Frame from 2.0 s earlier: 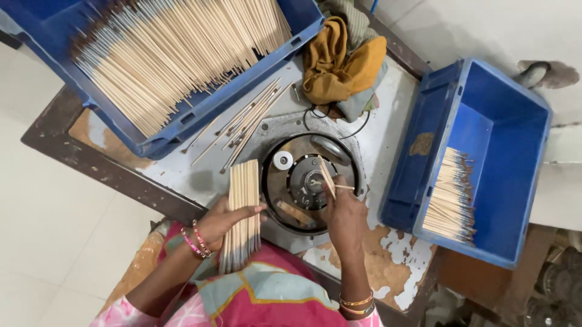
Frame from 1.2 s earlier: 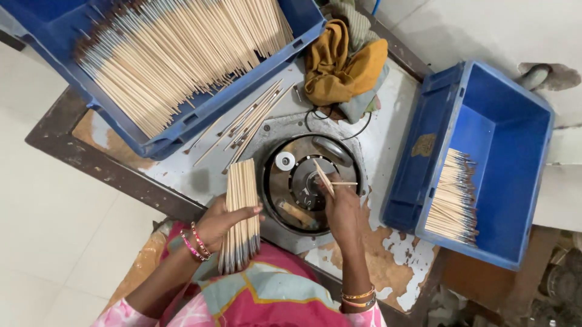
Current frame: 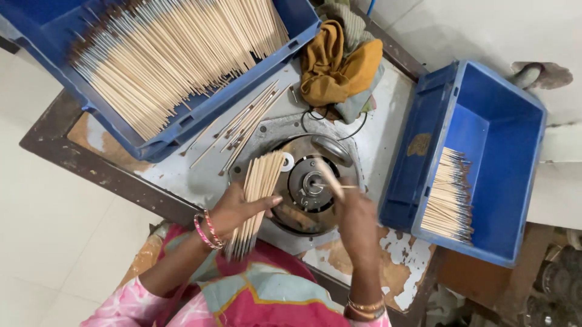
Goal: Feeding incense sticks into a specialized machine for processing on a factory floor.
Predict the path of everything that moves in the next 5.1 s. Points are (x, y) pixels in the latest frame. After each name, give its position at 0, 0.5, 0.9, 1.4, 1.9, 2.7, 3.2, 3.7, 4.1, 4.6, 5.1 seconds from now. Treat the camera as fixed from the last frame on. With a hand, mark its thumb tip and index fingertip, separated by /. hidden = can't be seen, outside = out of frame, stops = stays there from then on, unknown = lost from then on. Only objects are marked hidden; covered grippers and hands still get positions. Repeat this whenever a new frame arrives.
bundle of wooden-handled brushes: (257, 202) (266, 199) (249, 217) (262, 198) (257, 212) (239, 215) (257, 193) (257, 208) (249, 215) (262, 200) (251, 214)
bundle of wooden-handled brushes: (331, 180) (291, 209) (321, 179) (378, 193) (320, 200) (319, 180) (395, 200) (325, 199) (322, 182) (343, 206) (342, 189)
single thin wooden brush: hidden hidden hidden hidden (278, 240) (317, 260) stops
left hand: (276, 204)/(273, 200) (279, 219)/(283, 199) (263, 211)/(263, 201) (282, 204)/(280, 184) (272, 223)/(276, 203) (253, 211)/(255, 207) (275, 199)/(272, 184) (271, 223)/(270, 201) (265, 212)/(266, 198) (277, 213)/(277, 192) (266, 221)/(267, 206)
right hand: (349, 193)/(348, 184) (303, 214)/(306, 204) (326, 193)/(330, 183) (350, 201)/(349, 201) (322, 202)/(315, 190) (325, 190)/(332, 178) (356, 204)/(350, 198) (320, 198)/(315, 193) (330, 193)/(332, 186) (318, 220)/(314, 208) (317, 194)/(314, 188)

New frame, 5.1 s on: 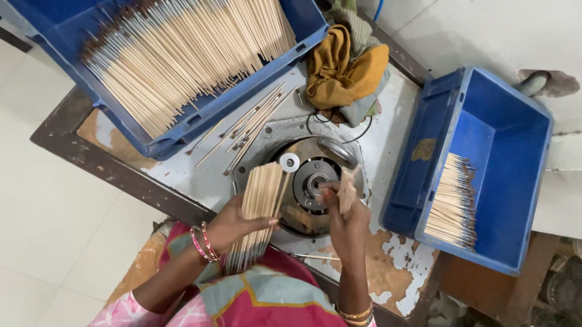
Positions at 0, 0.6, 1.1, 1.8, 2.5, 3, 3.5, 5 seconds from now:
bundle of wooden-handled brushes: (256, 213) (250, 215) (262, 196) (269, 202) (278, 203) (248, 217) (260, 210) (264, 210)
bundle of wooden-handled brushes: (347, 190) (323, 182) (343, 185) (353, 205) (299, 216) (326, 184) (332, 186) (327, 186)
left hand: (272, 221)/(273, 205) (265, 215)/(267, 209) (277, 202)/(276, 181) (282, 219)/(287, 191) (284, 235)/(290, 209) (263, 216)/(265, 210) (282, 215)/(278, 205) (284, 217)/(284, 197)
right hand: (323, 194)/(320, 188) (326, 190)/(331, 186) (358, 193)/(357, 185) (324, 224)/(328, 215) (301, 229)/(298, 216) (323, 191)/(327, 186) (347, 201)/(350, 188) (337, 201)/(341, 188)

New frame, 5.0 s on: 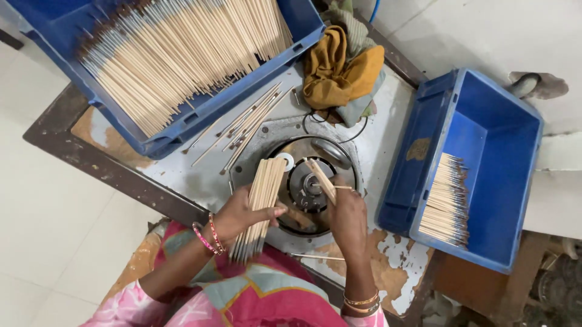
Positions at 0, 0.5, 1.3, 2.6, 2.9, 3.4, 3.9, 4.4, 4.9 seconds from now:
bundle of wooden-handled brushes: (260, 205) (275, 201) (285, 197) (244, 212) (263, 182) (252, 209) (242, 211) (263, 185) (256, 204)
bundle of wooden-handled brushes: (323, 182) (298, 210) (321, 212) (336, 185) (373, 199) (337, 196) (322, 182) (372, 196) (341, 193)
left hand: (280, 212)/(281, 193) (278, 224)/(284, 199) (283, 222)/(293, 185) (263, 215)/(262, 204) (279, 194)/(277, 177) (271, 215)/(269, 203) (254, 208)/(258, 199) (278, 199)/(277, 177) (272, 217)/(273, 202)
right hand: (333, 196)/(337, 184) (294, 221)/(291, 212) (304, 219)/(310, 211) (319, 189)/(325, 183) (330, 210)/(325, 198) (316, 194)/(321, 173) (329, 194)/(330, 182) (340, 202)/(339, 193) (324, 193)/(326, 185)

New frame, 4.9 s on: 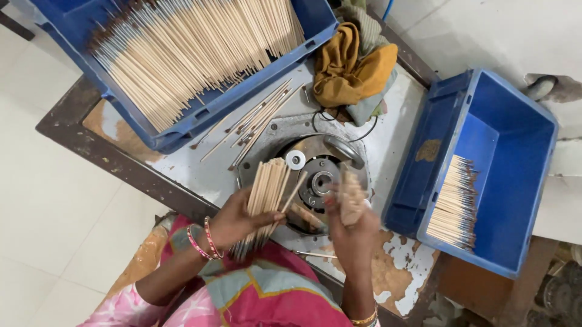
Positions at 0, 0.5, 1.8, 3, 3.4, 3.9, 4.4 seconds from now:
bundle of wooden-handled brushes: (264, 203) (248, 210) (263, 201) (276, 196) (256, 205) (285, 194) (253, 210)
bundle of wooden-handled brushes: (350, 194) (327, 181) (334, 184) (317, 206) (332, 184) (337, 206) (341, 189)
left hand: (279, 217)/(281, 202) (261, 208)/(264, 199) (278, 206)/(278, 194) (290, 219)/(290, 197) (273, 204)/(271, 192) (286, 216)/(297, 179) (268, 213)/(268, 200)
right hand: (333, 193)/(335, 185) (331, 194)/(338, 180) (345, 194)/(355, 179) (319, 207)/(321, 191) (335, 194)/(340, 180) (313, 220)/(321, 212) (325, 193)/(328, 185)

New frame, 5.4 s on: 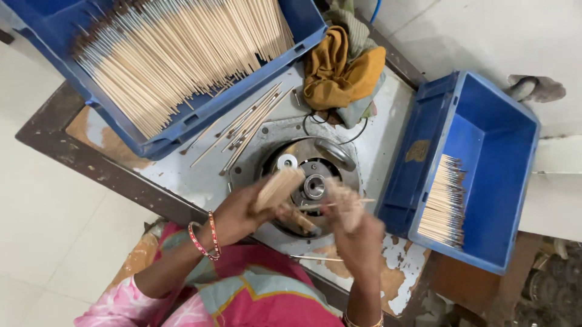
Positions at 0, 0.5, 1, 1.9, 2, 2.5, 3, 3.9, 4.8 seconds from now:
bundle of wooden-handled brushes: (276, 193) (249, 212) (248, 211) (250, 214) (259, 209) (239, 177) (177, 28) hidden hidden
bundle of wooden-handled brushes: (346, 204) (336, 190) (324, 183) (324, 185) (335, 199) (320, 187) (414, 255) (311, 232) (311, 232)
left hand: (279, 211)/(279, 175) (265, 214)/(266, 200) (262, 202)/(264, 191) (264, 213)/(268, 203) (275, 218)/(276, 206) (252, 168)/(257, 160) (142, 24)/(146, 23) (320, 244)/(322, 233) (304, 255)/(307, 238)
right hand: (320, 219)/(324, 198) (318, 193)/(320, 184) (326, 196)/(333, 182) (321, 197)/(325, 187) (318, 196)/(322, 183) (319, 201)/(326, 190) (398, 234)/(398, 232) (317, 189)/(313, 177) (308, 243)/(311, 224)

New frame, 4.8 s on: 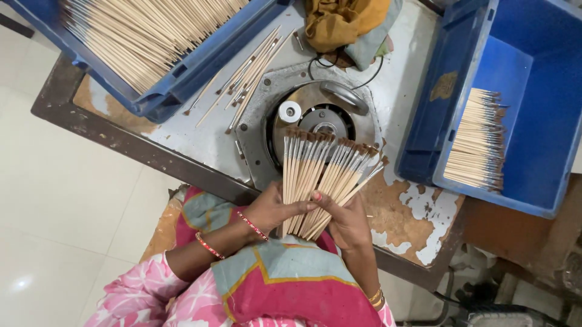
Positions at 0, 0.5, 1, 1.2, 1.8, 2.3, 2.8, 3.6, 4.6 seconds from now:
bundle of wooden-handled brushes: (321, 183) (323, 182) (320, 182) (309, 182) (312, 186) (305, 180) (304, 181) (297, 178) (296, 168)
left hand: (314, 206)/(318, 191) (309, 205)/(316, 190) (316, 210)/(318, 180) (316, 211)/(318, 183) (319, 209)/(320, 184) (313, 200)/(314, 185) (318, 203)/(318, 181) (314, 202)/(307, 179) (310, 191)/(315, 167)
right hand: (317, 195)/(321, 176) (323, 194)/(329, 175) (320, 193)/(326, 176) (327, 188)/(325, 178) (326, 182)/(318, 181) (321, 184)/(328, 161) (319, 184)/(323, 164) (353, 175)/(349, 162) (332, 167)/(317, 158)

